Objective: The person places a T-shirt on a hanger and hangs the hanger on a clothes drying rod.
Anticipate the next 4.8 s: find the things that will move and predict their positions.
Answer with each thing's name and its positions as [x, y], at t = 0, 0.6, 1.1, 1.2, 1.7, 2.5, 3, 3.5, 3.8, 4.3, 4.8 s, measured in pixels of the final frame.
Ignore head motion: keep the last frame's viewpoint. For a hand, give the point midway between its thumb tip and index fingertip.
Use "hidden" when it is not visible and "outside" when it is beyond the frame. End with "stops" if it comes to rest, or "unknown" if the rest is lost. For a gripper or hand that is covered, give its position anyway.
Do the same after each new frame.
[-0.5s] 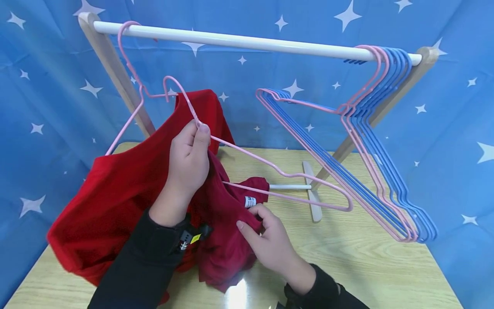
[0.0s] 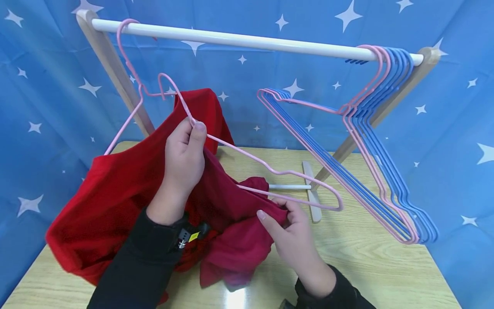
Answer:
pink wire hanger: [216, 141] [220, 141] [217, 145] [218, 146] [220, 152] [221, 155] [217, 156] [220, 160] [225, 163] [232, 167] [239, 174]
maroon T-shirt: [234, 219] [254, 225] [261, 227] [263, 227] [267, 226] [269, 227] [267, 226] [264, 228] [262, 228] [258, 231] [256, 231]
left hand: [205, 134] [207, 133] [207, 137] [207, 137] [211, 141] [210, 143] [207, 146] [212, 148] [218, 151] [228, 157] [237, 165]
right hand: [262, 210] [282, 216] [304, 215] [311, 215] [329, 213] [326, 212] [323, 211] unknown

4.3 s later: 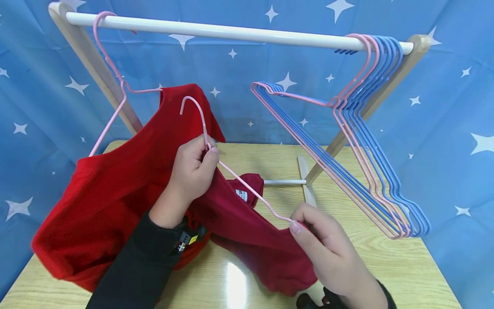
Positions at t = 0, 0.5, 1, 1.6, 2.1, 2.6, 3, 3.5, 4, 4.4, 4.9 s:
pink wire hanger: [221, 164] [229, 171] [245, 180] [249, 181] [246, 179] [251, 180] [251, 181] [254, 176] [242, 176] [237, 175] [234, 160]
maroon T-shirt: [249, 228] [247, 229] [248, 232] [247, 233] [245, 232] [243, 230] [243, 227] [247, 230] [238, 227] [239, 231] [232, 224]
left hand: [218, 154] [227, 162] [245, 173] [251, 172] [243, 167] [212, 145] [210, 144] [234, 155] [234, 155] [236, 155] [234, 177]
right hand: [292, 232] [286, 241] [268, 238] [256, 222] [258, 224] [270, 234] [271, 239] [266, 233] [248, 248] [248, 241] [238, 221]

